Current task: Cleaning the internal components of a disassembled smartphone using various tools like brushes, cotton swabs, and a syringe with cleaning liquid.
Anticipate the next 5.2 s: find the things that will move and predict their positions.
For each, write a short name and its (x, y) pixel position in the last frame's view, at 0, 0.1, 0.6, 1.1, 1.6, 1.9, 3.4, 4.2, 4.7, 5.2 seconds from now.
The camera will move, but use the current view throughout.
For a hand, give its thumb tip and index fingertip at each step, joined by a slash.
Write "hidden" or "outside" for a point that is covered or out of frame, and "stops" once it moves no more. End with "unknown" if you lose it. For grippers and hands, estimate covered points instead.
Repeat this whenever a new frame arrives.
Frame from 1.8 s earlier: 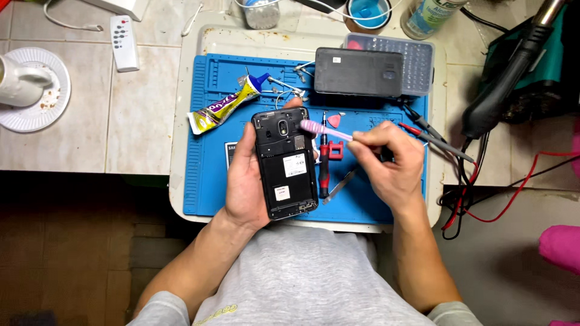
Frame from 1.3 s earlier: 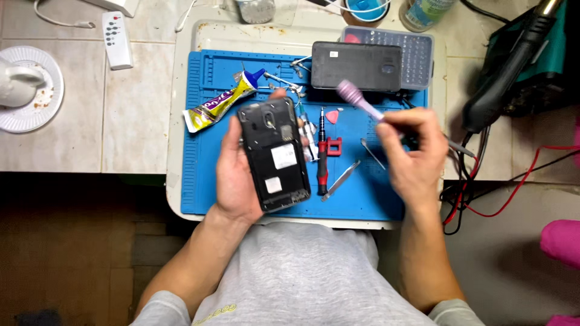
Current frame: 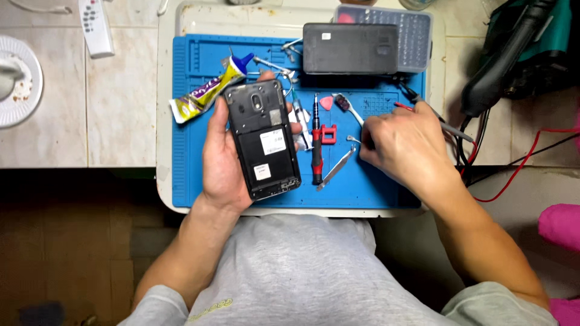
black smartphone with back cover off: (263, 139) (263, 137) (262, 129) (252, 126) (263, 132) (261, 130) (265, 128) (265, 95) (265, 95) (264, 104)
white cotton swab: (357, 141) (356, 141) (298, 174) (342, 175) (339, 179) (338, 163) (307, 140) (307, 152) (284, 159) (287, 167)
left hand: (221, 98)/(271, 76) (220, 93)/(271, 72) (216, 87)/(265, 60) (204, 87)/(253, 62) (218, 88)/(270, 62) (211, 86)/(267, 58) (208, 87)/(254, 53) (208, 40)/(274, 13) (209, 44)/(270, 16) (207, 55)/(270, 26)
right hand: (369, 141)/(375, 144) (365, 142)/(374, 142) (304, 176)/(306, 177) (352, 174)/(358, 170) (356, 180)/(359, 176) (342, 171)/(346, 170) (320, 132)/(328, 151) (318, 153)/(318, 149) (301, 161)/(298, 156) (310, 159)/(300, 157)

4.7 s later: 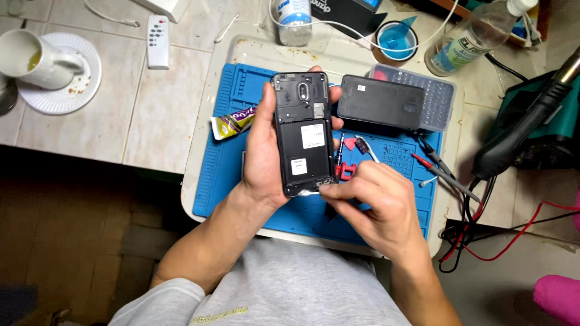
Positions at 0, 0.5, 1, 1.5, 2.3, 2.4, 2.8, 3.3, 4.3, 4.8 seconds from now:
black smartphone with back cover off: (304, 134) (302, 141) (297, 142) (302, 145) (314, 143) (310, 144) (314, 145) (318, 146) (332, 166) (303, 146)
white cotton swab: (315, 192) (316, 199) (322, 196) (329, 200) (345, 205) (348, 202) (339, 201) (345, 205) (328, 208) (333, 206)
left hand: (268, 87)/(321, 72) (266, 95)/(320, 80) (257, 96)/(312, 79) (266, 98)/(319, 84) (280, 90)/(336, 79) (275, 92)/(333, 81) (280, 93)/(335, 83) (286, 96)/(341, 87) (306, 115)/(358, 108) (249, 119)/(293, 85)
right hand: (327, 195)/(326, 191) (336, 196)/(327, 192) (338, 196)/(340, 194) (345, 199)/(346, 201) (361, 205)/(362, 205) (367, 201)/(366, 202) (357, 203)/(354, 201) (365, 209)/(361, 209) (345, 204)/(343, 202) (343, 210)/(355, 214)

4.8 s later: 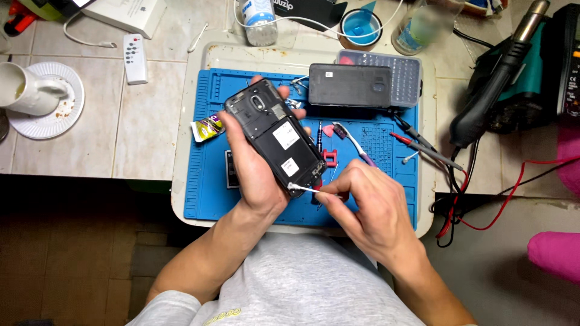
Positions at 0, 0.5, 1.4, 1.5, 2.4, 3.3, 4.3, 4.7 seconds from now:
white cotton swab: (310, 190) (318, 185) (327, 179) (325, 179) (323, 174) (304, 173) (314, 175) (318, 176)
left hand: (219, 117)/(258, 80) (216, 129)/(230, 81) (220, 134)/(225, 87) (222, 135)/(225, 86) (236, 120)/(244, 81) (224, 116)/(238, 80) (223, 124)/(232, 86) (221, 126)/(230, 89)
right hand: (319, 192)/(332, 195) (328, 193)/(333, 194) (335, 180)/(342, 185) (333, 181)/(339, 188) (334, 177)/(337, 184) (313, 178)/(318, 182) (319, 179)/(324, 183) (322, 179)/(328, 182)

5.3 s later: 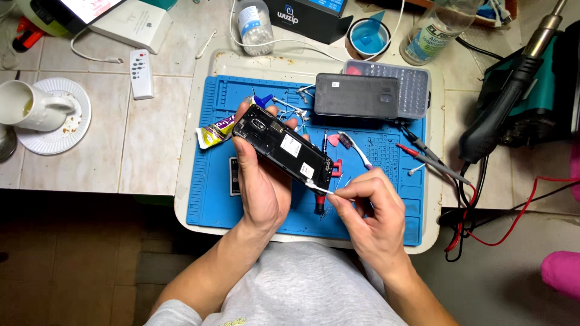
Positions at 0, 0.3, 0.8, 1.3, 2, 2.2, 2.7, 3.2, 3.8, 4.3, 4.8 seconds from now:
black smartphone with back cover off: (283, 149) (280, 149) (280, 151) (282, 154) (295, 176) (297, 178) (311, 189) (313, 205) (317, 208) (318, 213) (312, 210)
white cotton swab: (329, 192) (329, 193) (328, 193) (325, 197) (301, 188) (298, 183) (308, 163) (350, 156) (355, 161) (331, 164) (338, 163)
left hand: (236, 142)/(246, 107) (232, 146)/(241, 109) (233, 149)/(239, 111) (243, 151)/(243, 114) (274, 166)/(280, 127) (268, 169)/(290, 132) (282, 171)/(308, 138) (283, 158)/(332, 152) (288, 161)/(335, 157) (280, 166)/(340, 172) (286, 165)/(331, 159)
right hand: (332, 196)/(340, 196) (333, 196)/(341, 198) (334, 195)/(341, 199) (327, 200)/(333, 203) (301, 192)/(305, 192) (300, 187)/(301, 188) (313, 164)/(318, 165) (357, 156)/(361, 159) (362, 160)/(362, 163) (339, 164)/(335, 162) (349, 162)/(350, 164)

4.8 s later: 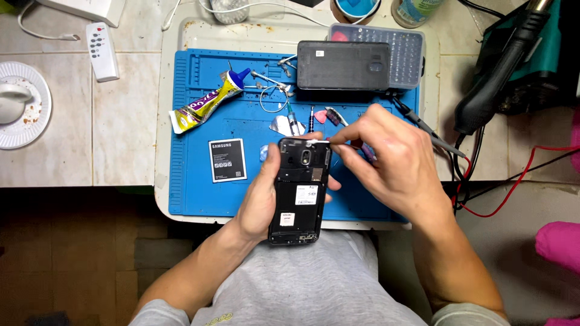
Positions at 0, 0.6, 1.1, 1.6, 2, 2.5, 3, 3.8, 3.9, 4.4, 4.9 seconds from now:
black smartphone with back cover off: (300, 192) (290, 188) (289, 182) (289, 182) (288, 179) (285, 175) (285, 176) (283, 177) (284, 178) (283, 176) (280, 175)
white cotton swab: (327, 142) (342, 149) (341, 146) (324, 144) (315, 140) (316, 134) (312, 135) (316, 132) (314, 133) (314, 132) (310, 135)
left hand: (271, 144)/(321, 138) (260, 136)/(307, 128) (259, 135)/(304, 121) (259, 141)/(302, 123) (257, 145)/(296, 120) (254, 143)/(290, 116) (255, 144)/(291, 119) (250, 143)/(290, 118) (248, 143)/(292, 120) (253, 148)/(290, 121) (253, 152)/(288, 122)
right hand: (340, 141)/(340, 143) (354, 149)/(351, 149) (345, 147)/(351, 150) (333, 146)/(337, 155) (321, 146)/(321, 136) (321, 135)/(318, 140) (317, 137)/(317, 140) (318, 139)/(318, 136) (316, 139)/(318, 138) (317, 139)/(318, 121) (317, 136)/(311, 125)

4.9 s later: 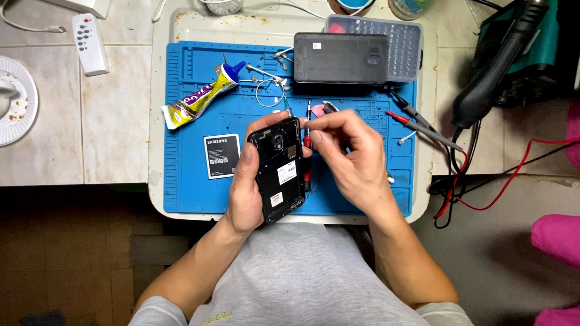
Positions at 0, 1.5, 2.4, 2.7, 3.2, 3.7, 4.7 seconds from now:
black smartphone with back cover off: (277, 170) (271, 166) (262, 145) (265, 145) (265, 146) (271, 151) (288, 162)
white cotton swab: (307, 129) (300, 146) (297, 188) (281, 196) (307, 168) (294, 160) (286, 152)
left hand: (250, 147)/(285, 116) (240, 131)/(280, 109) (225, 99)/(271, 88) (229, 99)/(269, 84) (227, 103)/(266, 85) (244, 111)/(272, 90) (254, 113)/(299, 108)
right hand: (314, 131)/(308, 120) (300, 150)/(303, 148) (304, 190)/(310, 189) (286, 199)/(291, 197) (311, 168)/(310, 165) (305, 154)/(316, 166) (289, 153)/(300, 153)

